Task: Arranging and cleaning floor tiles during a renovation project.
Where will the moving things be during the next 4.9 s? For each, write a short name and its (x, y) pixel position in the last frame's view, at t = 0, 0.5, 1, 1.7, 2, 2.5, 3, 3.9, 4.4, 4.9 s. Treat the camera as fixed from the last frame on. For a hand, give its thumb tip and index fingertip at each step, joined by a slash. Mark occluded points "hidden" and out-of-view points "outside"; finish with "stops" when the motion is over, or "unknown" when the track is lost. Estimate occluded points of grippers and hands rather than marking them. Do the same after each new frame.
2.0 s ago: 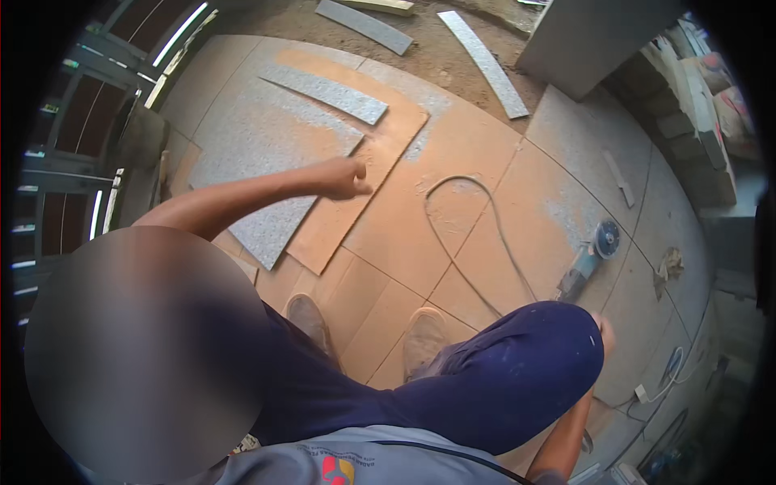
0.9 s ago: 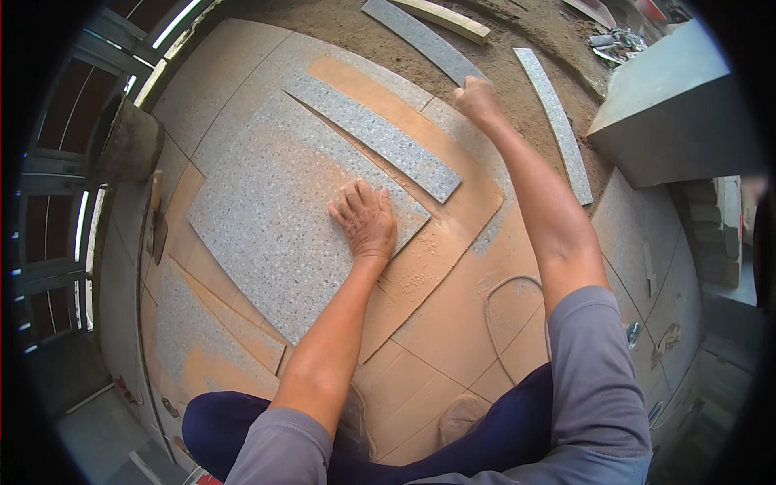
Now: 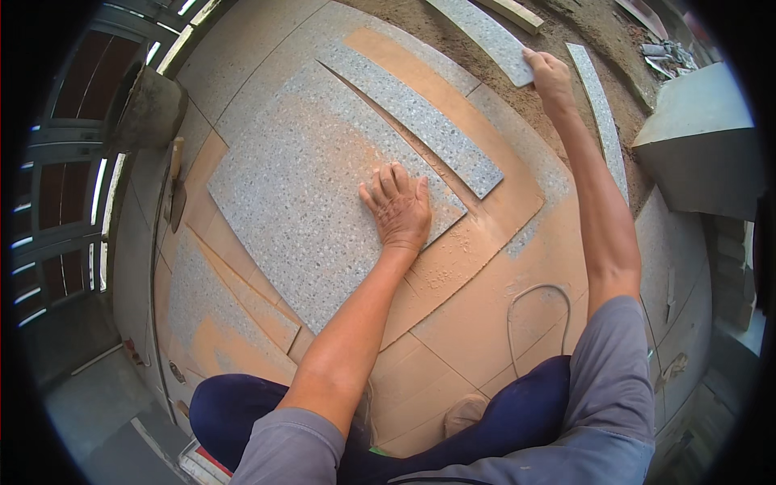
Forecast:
gray speckled tile strip: (416, 114) (416, 114) (416, 114) (416, 114) (416, 114) (416, 114) (416, 114) (487, 262) (575, 306) hidden
gray speckled tile strip: (485, 32) (447, 111) (450, 131) (450, 131) (450, 131) (450, 131) (450, 131) (515, 290) (600, 346) hidden
gray speckled tile strip: (604, 121) (604, 121) (604, 121) (597, 107) (501, 86) (412, 105) (421, 111) (482, 227) (559, 253) (555, 275)
left hand: (425, 183)/(396, 165) (424, 181)/(396, 163) (419, 181)/(393, 163) (422, 179)/(395, 164) (423, 179)/(396, 163) (417, 182)/(389, 166) (417, 173)/(392, 158) (485, 220)/(508, 238) (587, 293)/(583, 293) (583, 298)/(571, 303)
right hand: (524, 51)/(523, 64) (515, 148)/(504, 151) (541, 140)/(547, 150) (597, 151)/(607, 162) (525, 154)/(543, 143) (456, 170)/(481, 145) (452, 188)/(479, 162) (482, 345)/(502, 314) (537, 378)/(560, 339) (524, 372)/(536, 347)

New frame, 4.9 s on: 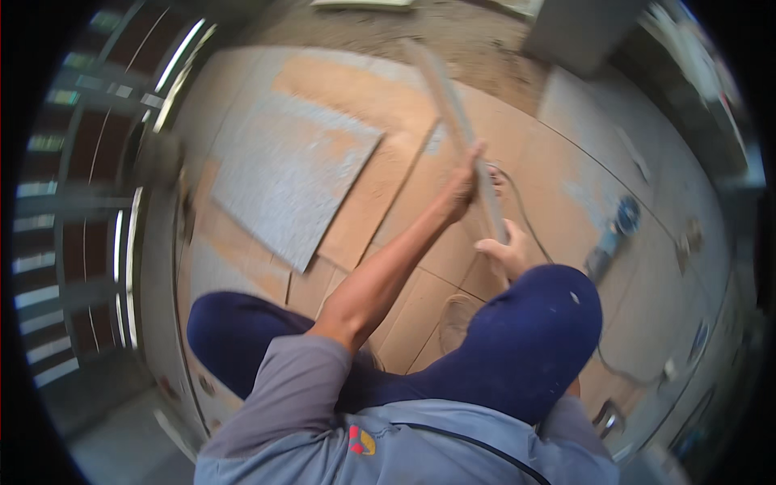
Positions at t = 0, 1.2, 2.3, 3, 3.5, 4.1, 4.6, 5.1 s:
gray speckled tile strip: (468, 152) (683, 436) (666, 454) outside hidden outside outside outside
left hand: (478, 140)/(490, 164) outside outside unknown
right hand: (481, 243)/(491, 225) (706, 420)/(710, 421) (753, 281)/(756, 253) (665, 295)/(711, 275) unknown

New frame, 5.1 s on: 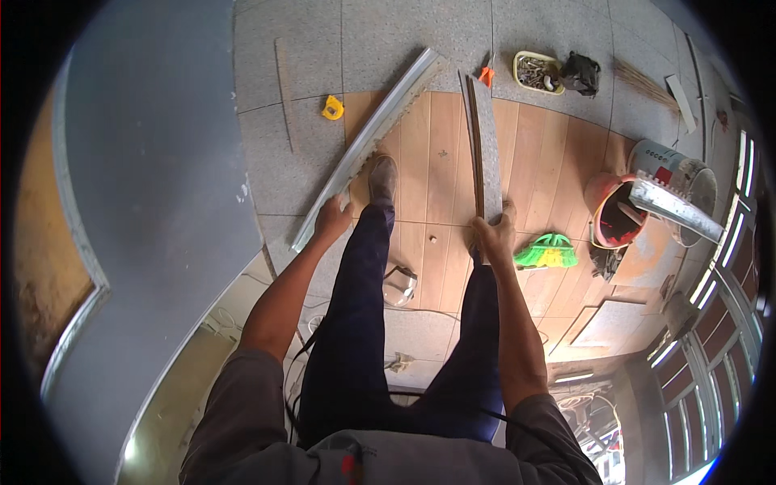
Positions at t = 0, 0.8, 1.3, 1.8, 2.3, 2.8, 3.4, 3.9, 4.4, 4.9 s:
gray speckled tile strip: (485, 152) (450, 108) (451, 87) (452, 93) (456, 90) (456, 90) (456, 90) (456, 90) (456, 90) hidden
long silver metal channel: (360, 145) (374, 117) (323, 138) (346, 120) (346, 120) (346, 120) (346, 120) (346, 120) (346, 120) hidden
thin narrow tile offcut: (285, 95) (285, 95) (285, 95) (281, 91) (324, 80) (413, 91) (419, 99) (419, 99) (419, 99) hidden
left hand: (356, 204)/(344, 198) (386, 122)/(372, 113) (329, 124)/(321, 126) (294, 135)/(281, 135) (333, 125)/(331, 139) (409, 119)/(395, 128) (313, 182)/(298, 188) (329, 83)/(314, 86) (417, 118)/(388, 108) (552, 167)/(526, 147)
right hand: (478, 221)/(496, 220) (439, 152)/(459, 158) (439, 125)/(465, 127) (441, 124)/(471, 121) (469, 182)/(487, 167) (512, 251)/(529, 239) (468, 359)/(469, 359) (365, 373)/(360, 372) (403, 376)/(398, 369) (406, 388)/(402, 380)

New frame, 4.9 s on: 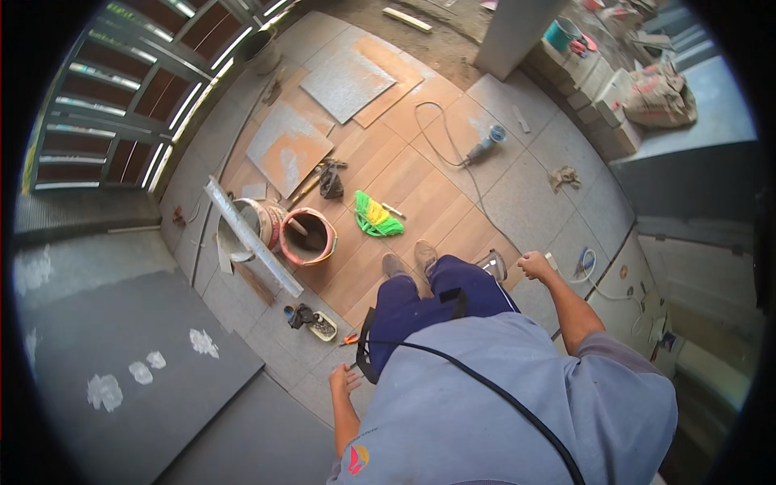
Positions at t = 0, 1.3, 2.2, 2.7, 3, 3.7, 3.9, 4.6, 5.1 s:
left hand: (342, 361)/(349, 366) (310, 273)/(313, 281) (334, 237)/(335, 247) (323, 195)/(327, 205) (314, 186)/(316, 195) (320, 167)/(321, 178) (321, 168)/(321, 179) (320, 177)/(321, 187) (320, 181)/(323, 189)
right hand: (519, 262)/(519, 263) (510, 270)/(509, 274) (526, 239)/(524, 244) (515, 207)/(513, 213) (509, 206)/(507, 212) (507, 207)/(506, 213) (510, 210)/(509, 216) (515, 198)/(513, 205) (511, 191)/(509, 198)

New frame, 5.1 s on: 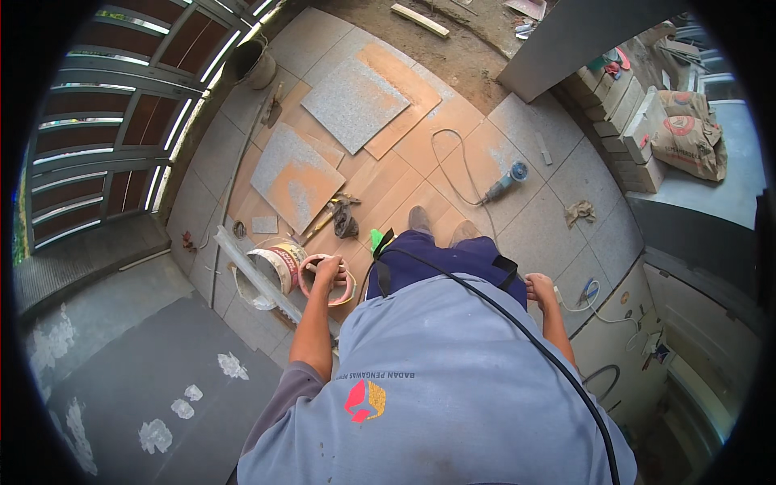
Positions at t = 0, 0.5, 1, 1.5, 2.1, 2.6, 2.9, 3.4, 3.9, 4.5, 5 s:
green and yellow broom head: (376, 239) (376, 239) (376, 239) (376, 239) (376, 239) (392, 252) (389, 269) (355, 175) (354, 136) (366, 112) (362, 104)
left hand: (341, 257)/(343, 261) (336, 252)/(339, 259) (342, 259)/(347, 266) (381, 306)/(386, 313) (384, 268)/(381, 274) (388, 255)/(374, 253) (387, 277)/(385, 279) (344, 178)/(345, 183) (345, 137)/(347, 142) (332, 137)/(336, 148) (328, 126)/(328, 135)
right hand: (528, 275)/(525, 277) (521, 285)/(517, 288) (530, 254)/(527, 257) (547, 222)/(547, 226) (545, 252)/(546, 259) (533, 253)/(534, 258) (524, 248)/(527, 251) (400, 183)/(396, 166) (375, 147)/(370, 135) (381, 112)/(384, 111) (373, 100)/(375, 98)

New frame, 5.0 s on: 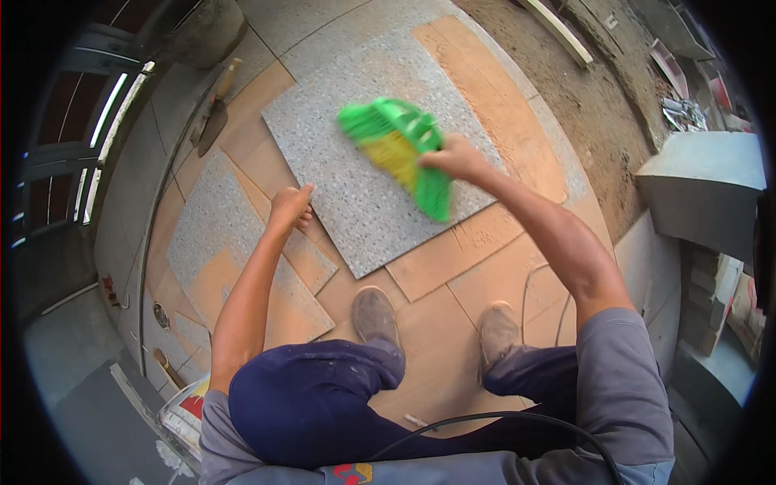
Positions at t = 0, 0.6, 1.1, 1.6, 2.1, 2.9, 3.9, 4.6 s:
green and yellow broom head: (399, 152) (420, 60) (370, 170) (452, 197) (374, 230) (347, 246) (453, 159) (596, 297)
left hand: (308, 183)/(306, 201) (280, 171)/(282, 187) (237, 147)/(242, 157) (247, 133)/(250, 145) (236, 137)/(241, 148) (206, 141)/(218, 148) (254, 127)/(258, 139) (286, 147)/(295, 158)
right hand: (431, 152)/(433, 145) (415, 63)/(424, 67) (401, 174)/(401, 166) (497, 193)/(492, 181) (406, 218)/(398, 206) (374, 238)/(372, 227) (496, 183)/(496, 175) (562, 305)/(564, 299)

